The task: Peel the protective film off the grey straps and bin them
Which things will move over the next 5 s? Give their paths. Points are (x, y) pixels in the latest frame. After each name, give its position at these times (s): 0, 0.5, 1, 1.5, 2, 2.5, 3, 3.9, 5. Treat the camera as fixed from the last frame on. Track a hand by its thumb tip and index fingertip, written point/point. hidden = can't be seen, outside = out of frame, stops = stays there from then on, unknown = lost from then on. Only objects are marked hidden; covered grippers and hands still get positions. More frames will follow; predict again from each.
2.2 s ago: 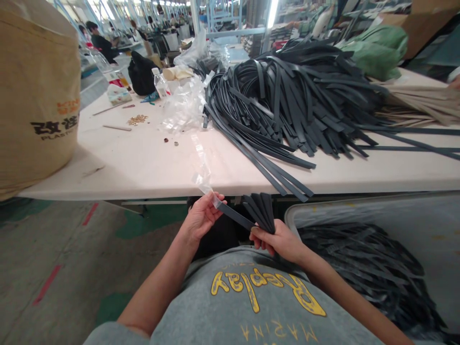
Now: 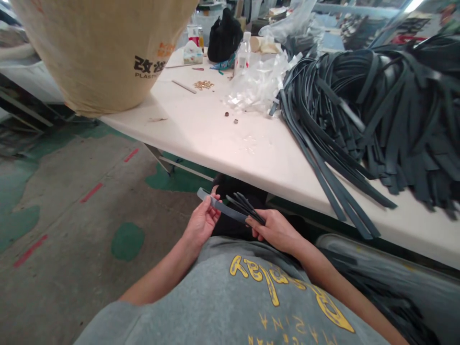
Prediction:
bunch of dark grey straps: (248, 208) (248, 203) (245, 233) (306, 238) (427, 204) outside hidden (371, 248) hidden
dark grey strap: (230, 212) (238, 210) (235, 209) (211, 211) (299, 222) (417, 306) outside hidden hidden
clear plastic film sleeve: (205, 196) (224, 199) (234, 208) (207, 207) (295, 225) (407, 316) outside hidden hidden
left hand: (213, 199)/(215, 198) (228, 202)/(231, 202) (237, 213)/(245, 215) (176, 172)/(177, 166) (274, 226)/(277, 227) (369, 306)/(364, 309) (323, 274)/(322, 264) (368, 247)/(348, 250) (281, 116)/(279, 117)
right hand: (242, 218)/(249, 230) (245, 216)/(249, 227) (249, 228)/(240, 227) (280, 247)/(271, 252) (368, 210)/(342, 200) outside/(450, 302) unknown

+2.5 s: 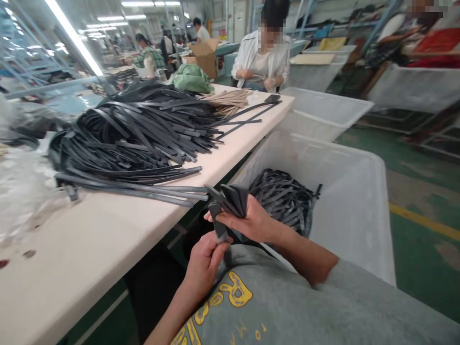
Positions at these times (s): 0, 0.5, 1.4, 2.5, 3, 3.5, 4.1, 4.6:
bunch of dark grey straps: (236, 201) (380, 116) (193, 219) hidden (191, 217) (140, 224) (120, 227) (115, 229)
dark grey strap: (220, 225) (304, 184) hidden hidden hidden hidden hidden hidden
clear plastic film sleeve: (223, 236) (282, 216) hidden hidden hidden hidden hidden hidden
dark grey strap: hidden hidden hidden hidden (178, 228) (122, 244) (100, 248) (93, 258)
clear plastic film sleeve: hidden hidden hidden hidden (76, 213) (130, 272) (137, 265) (129, 284)
left hand: (225, 244)/(231, 243) (216, 247)/(216, 237) (186, 227)/(190, 236) (88, 188)/(89, 189) (84, 217)/(87, 225) (130, 265)/(128, 270) (154, 281)/(154, 272) (116, 283)/(129, 274)
right hand: (217, 215)/(210, 218) (316, 143)/(308, 145) (187, 246)/(193, 253) unknown

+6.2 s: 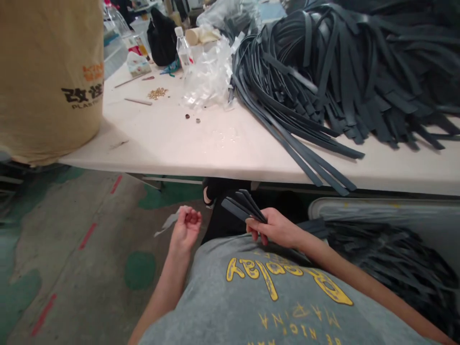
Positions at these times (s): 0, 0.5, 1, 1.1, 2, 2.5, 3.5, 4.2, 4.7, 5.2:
bunch of dark grey straps: (250, 206) (242, 214) (243, 213) (249, 208) (230, 199) (238, 203) (264, 187) (291, 207) (335, 187) (450, 174)
dark grey strap: (235, 209) (230, 211) (224, 214) (229, 214) (215, 201) (222, 206) (232, 210) (229, 218) (216, 228) (307, 231)
clear plastic film sleeve: (167, 224) (209, 200) (196, 199) (197, 201) (191, 193) (202, 199) (216, 203) (226, 216) (217, 231) (308, 237)
left hand: (183, 205)/(184, 213) (214, 199)/(212, 203) (206, 201)/(207, 204) (207, 203)/(208, 206) (220, 203)/(221, 205) (215, 202)/(216, 204) (216, 203)/(218, 203) (193, 201)/(203, 197) (205, 193)/(208, 188) (282, 217)/(285, 209)
right hand: (244, 222)/(250, 235) (245, 227)/(246, 235) (239, 223)/(245, 233) (241, 220)/(247, 229) (234, 208)/(246, 219) (234, 211)/(247, 222) (245, 199)/(238, 197) (263, 219)/(259, 224) (301, 204)/(289, 207) (388, 192)/(355, 189)

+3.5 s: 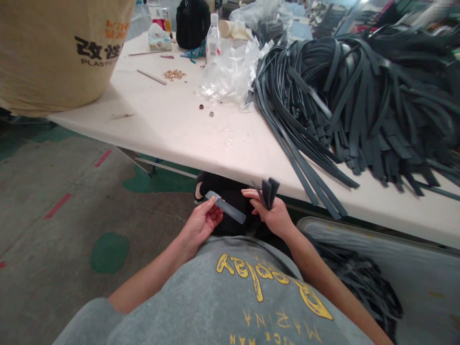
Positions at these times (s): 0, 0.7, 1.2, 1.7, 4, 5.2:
bunch of dark grey straps: (269, 194) (294, 219) (342, 209) (450, 220) hidden (272, 166)
dark grey strap: (230, 210) (227, 217) (216, 224) (305, 245) hidden hidden
clear plastic film sleeve: (216, 199) (224, 215) (217, 228) (305, 251) hidden hidden
clear plastic film sleeve: hidden hidden hidden hidden (254, 128) (260, 187)
left hand: (216, 199)/(217, 200) (191, 192)/(201, 190) (210, 187)/(212, 182) (280, 227)/(282, 219) (252, 134)/(254, 135) (259, 192)/(257, 192)
right hand: (248, 202)/(240, 198) (265, 225)/(258, 228) (307, 218)/(293, 218) (394, 224)/(361, 215) unknown

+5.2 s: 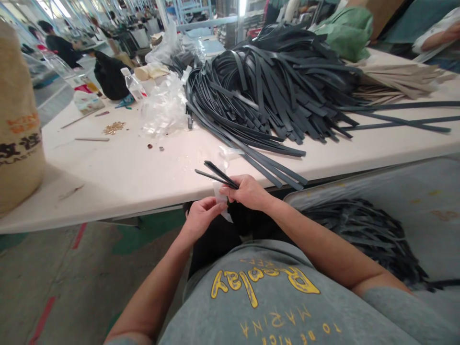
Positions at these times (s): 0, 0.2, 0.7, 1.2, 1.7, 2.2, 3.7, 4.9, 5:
bunch of dark grey straps: (223, 176) (229, 173) (217, 190) (217, 208) (229, 211) (228, 207) (207, 222) (211, 228) (198, 226)
dark grey strap: (207, 175) (215, 171) (205, 188) (205, 215) (209, 234) (211, 231) (199, 232) (199, 232) (182, 228)
clear plastic film sleeve: (223, 199) (227, 200) (187, 210) (76, 299) (176, 221) (178, 226) (174, 232) (162, 232) (169, 226)
left hand: (223, 204)/(225, 203) (230, 213)/(232, 211) (192, 226)/(196, 227) (124, 260)/(120, 261) (181, 216)/(184, 220) (184, 220)/(185, 224) (181, 229)/(185, 229) (186, 230)/(189, 228) (189, 229)/(191, 227)
right hand: (221, 190)/(225, 195) (224, 188)/(227, 192) (210, 204)/(216, 214) (220, 211)/(216, 231) (222, 232)/(228, 233) (220, 225)/(230, 235) (208, 235)/(218, 243) (207, 233)/(220, 239) (205, 231)/(216, 238)

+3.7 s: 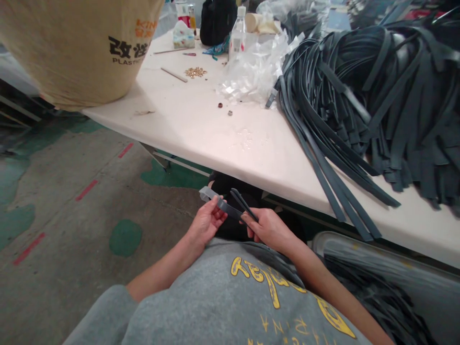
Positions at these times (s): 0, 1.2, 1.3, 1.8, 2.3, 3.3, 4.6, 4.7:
bunch of dark grey straps: (244, 206) (246, 213) (233, 203) (242, 209) (261, 211) (298, 238) outside hidden
dark grey strap: (230, 209) (231, 209) (218, 196) (230, 207) (238, 210) (207, 217) (427, 314) outside
clear plastic film sleeve: (208, 195) (200, 189) (209, 188) (207, 191) (218, 194) (210, 220) (348, 282) (351, 300)
left hand: (215, 196)/(218, 197) (221, 199)/(222, 200) (225, 201)/(226, 200) (219, 196)/(220, 196) (220, 197)/(223, 196) (169, 182)/(171, 178) (351, 293)/(340, 291) (354, 308)/(343, 308)
right hand: (240, 217)/(244, 230) (241, 215)/(249, 228) (239, 212)/(246, 225) (241, 214)/(248, 227) (252, 212)/(242, 208) (277, 249)/(272, 257) outside outside

